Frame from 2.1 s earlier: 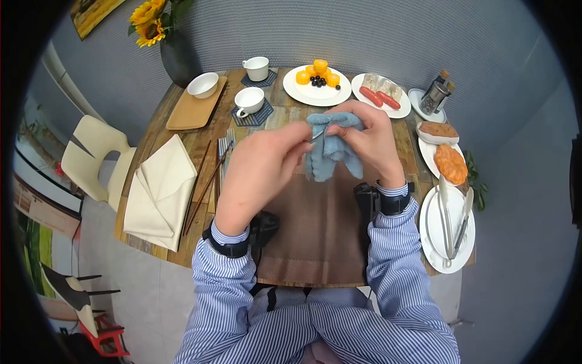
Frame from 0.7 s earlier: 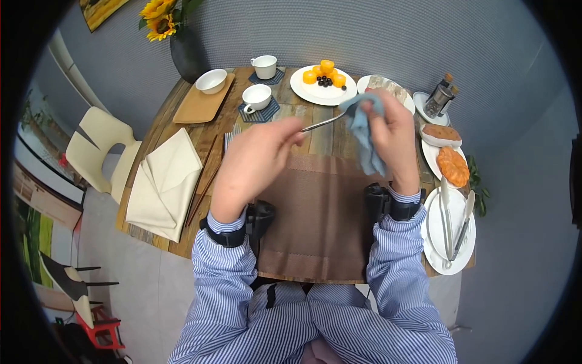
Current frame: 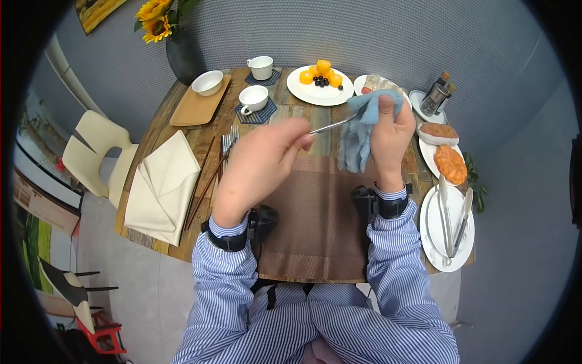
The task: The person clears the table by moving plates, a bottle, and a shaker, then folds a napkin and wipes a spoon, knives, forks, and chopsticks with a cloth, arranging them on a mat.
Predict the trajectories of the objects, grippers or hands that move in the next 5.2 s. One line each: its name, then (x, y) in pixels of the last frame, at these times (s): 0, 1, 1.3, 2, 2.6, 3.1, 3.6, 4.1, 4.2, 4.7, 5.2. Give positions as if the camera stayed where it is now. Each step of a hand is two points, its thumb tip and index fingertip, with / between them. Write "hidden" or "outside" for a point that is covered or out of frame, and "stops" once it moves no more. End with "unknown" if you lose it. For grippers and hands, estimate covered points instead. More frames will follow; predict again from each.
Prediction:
light blue cloth: (363, 126) (368, 122) (369, 128) (376, 124) (383, 120) (360, 121) (374, 128) (356, 202) (355, 200) (353, 184) (359, 219)
long metal spoon: (338, 123) (344, 131) (338, 130) (345, 125) (359, 117) (369, 111) (371, 124) (320, 193) (323, 192) (338, 206) (354, 221)
left hand: (304, 138)/(301, 141) (326, 141)/(325, 146) (311, 140)/(310, 144) (313, 142)/(310, 145) (354, 148)/(349, 149) (345, 134)/(338, 138) (336, 142)/(332, 151) (287, 201)/(285, 196) (290, 206)/(289, 202) (315, 222)/(318, 220) (320, 255)/(318, 254)
right hand: (378, 96)/(367, 103) (380, 94)/(379, 95) (365, 106)/(372, 108) (384, 99)/(378, 101) (424, 106)/(399, 98) (394, 94)/(369, 94) (382, 94)/(380, 99) (340, 188)/(344, 174) (342, 183)/(345, 173) (390, 155)/(367, 154) (394, 179)/(367, 180)

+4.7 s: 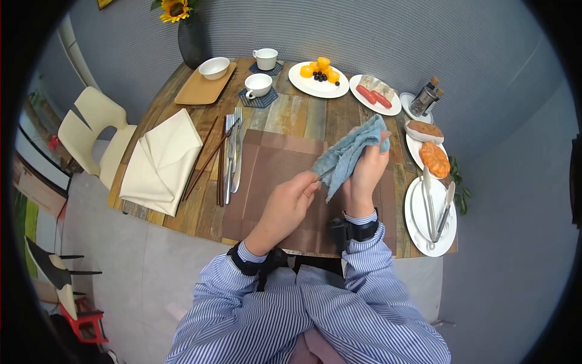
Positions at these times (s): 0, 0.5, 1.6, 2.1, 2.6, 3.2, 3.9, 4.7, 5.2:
light blue cloth: (349, 154) (356, 178) (331, 161) (320, 167) (322, 164) (338, 153) (308, 174) (314, 187) (311, 201)
long metal spoon: (345, 175) (362, 202) (338, 147) (336, 142) (335, 139) (351, 131) (327, 116) (321, 118) (308, 136)
left hand: (315, 185)/(317, 184) (320, 213)/(317, 214) (312, 193)/(309, 209) (309, 191)/(308, 205) (305, 196)/(308, 192) (315, 205)/(316, 198) (308, 193)/(287, 161) (293, 184)/(289, 171) (289, 165)/(291, 160)
right hand: (381, 131)/(362, 129) (385, 144)/(363, 146) (348, 128)/(329, 131) (341, 138)/(318, 144) (333, 144)/(318, 143) (358, 130)/(335, 133) (322, 150)/(301, 154) (321, 161)/(310, 158) (315, 186)/(308, 176)

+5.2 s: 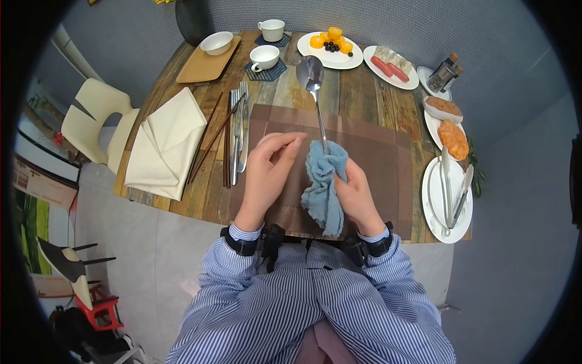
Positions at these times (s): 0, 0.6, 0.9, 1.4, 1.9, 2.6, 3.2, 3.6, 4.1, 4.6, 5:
light blue cloth: (324, 184) (375, 214) (422, 221) (416, 222) (409, 220) (416, 214) (371, 190) (369, 193) (350, 173) (338, 167) (361, 168)
long metal spoon: (319, 114) (386, 135) (406, 171) (407, 171) (403, 168) (400, 157) stops
large metal table knife: (236, 142) (236, 142) (236, 142) (236, 142) (236, 142) (236, 142) (236, 142) (238, 142) (291, 144) (342, 155) (351, 170)
left hand: (299, 144)/(301, 139) (371, 137)/(365, 142) (396, 167)/(387, 171) (395, 169)/(385, 174) (394, 166)/(384, 166) (369, 160)/(358, 161) (237, 150)/(228, 150) (237, 156)/(228, 155) (286, 169)/(279, 169) (319, 194)/(321, 181) (319, 199)/(320, 190)
right hand: (328, 168)/(320, 155) (381, 197)/(377, 190) (432, 208)/(425, 205) (427, 210)/(420, 207) (420, 208)/(414, 204) (432, 198)/(420, 188) (398, 171)/(378, 161) (394, 172)/(373, 163) (376, 159)/(355, 147) (349, 163)/(340, 150) (365, 161)/(361, 150)

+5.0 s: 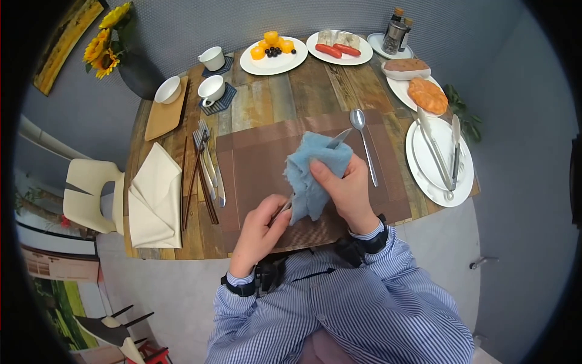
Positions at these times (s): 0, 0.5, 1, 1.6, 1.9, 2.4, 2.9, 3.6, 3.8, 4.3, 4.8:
light blue cloth: (313, 173) (339, 160) (351, 155) (317, 182) (329, 172) (320, 177) (316, 179) (306, 181) (308, 186) (318, 174) (301, 190)
large metal table knife: (311, 175) (308, 186) (316, 185) (324, 178) (322, 180) (319, 182) (322, 172) (316, 168) (317, 169) (334, 148) (328, 148)
left hand: (288, 214)/(287, 204) (284, 221)/(280, 212) (288, 219)/(286, 208) (296, 216)/(294, 203) (295, 218)/(292, 207) (294, 214)/(291, 202) (290, 212)/(283, 197) (284, 205)/(277, 194) (285, 206)/(282, 197) (287, 207)/(296, 202) (279, 207)/(290, 209)
right hand: (312, 166)/(309, 154) (355, 141)/(341, 134) (394, 138)/(368, 120) (324, 174)/(314, 160) (336, 162)/(330, 152) (332, 164)/(321, 154) (318, 168)/(317, 160) (311, 166)/(305, 161) (311, 166)/(303, 166) (329, 151)/(315, 146) (311, 167)/(299, 162)

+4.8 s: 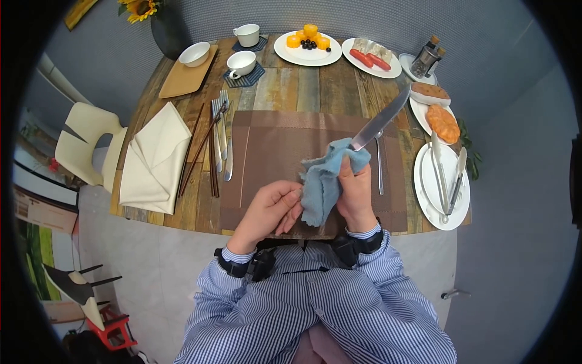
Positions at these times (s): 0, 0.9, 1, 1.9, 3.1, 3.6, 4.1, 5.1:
light blue cloth: (326, 177) (322, 179) (321, 179) (347, 209) (382, 227) (385, 225) (387, 223) (349, 193)
large metal table knife: (356, 146) (354, 143) (353, 145) (338, 145) (362, 159) (365, 159) (366, 158) (360, 149)
left hand: (295, 191)/(305, 196) (301, 183)/(305, 205) (304, 182)/(307, 204) (341, 157)/(344, 155) (367, 157)/(355, 164) (369, 160)/(355, 163) (370, 158)/(355, 168) (237, 159)/(226, 157)
right hand: (343, 158)/(329, 151) (345, 159)/(334, 162) (340, 160)/(329, 164) (353, 180)/(338, 190) (385, 208)/(382, 206) unknown

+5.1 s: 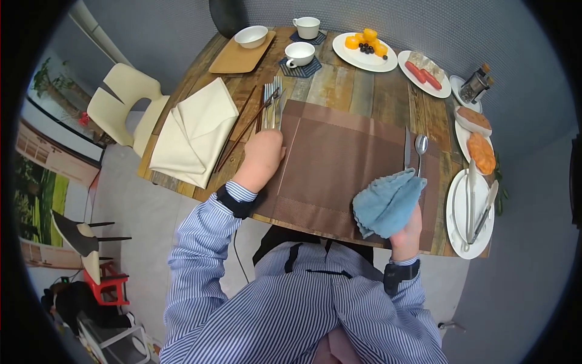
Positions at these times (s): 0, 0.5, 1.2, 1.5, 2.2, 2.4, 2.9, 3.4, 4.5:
light blue cloth: (387, 203) (388, 205) (393, 177) (400, 179) (377, 180) (397, 176) (389, 180) (376, 177) (378, 180)
slim metal table knife: (277, 120) (279, 120) (364, 182) (368, 188) (370, 179) (374, 182) (377, 183) (387, 171) (378, 173)
left hand: (284, 147)/(273, 143) (280, 144)/(273, 140) (325, 193)/(330, 208) (335, 198)/(326, 214) (337, 193)/(327, 211) (338, 194)/(325, 212) (348, 193)/(336, 210) (346, 185)/(344, 204) (349, 185)/(338, 206)
right hand: (415, 188)/(400, 178) (417, 198)/(403, 179) (417, 164)/(400, 149) (425, 160)/(411, 151) (390, 171)/(382, 163) (409, 165)/(401, 155) (406, 164)/(394, 160) (381, 178)/(378, 162) (391, 172)/(380, 161)

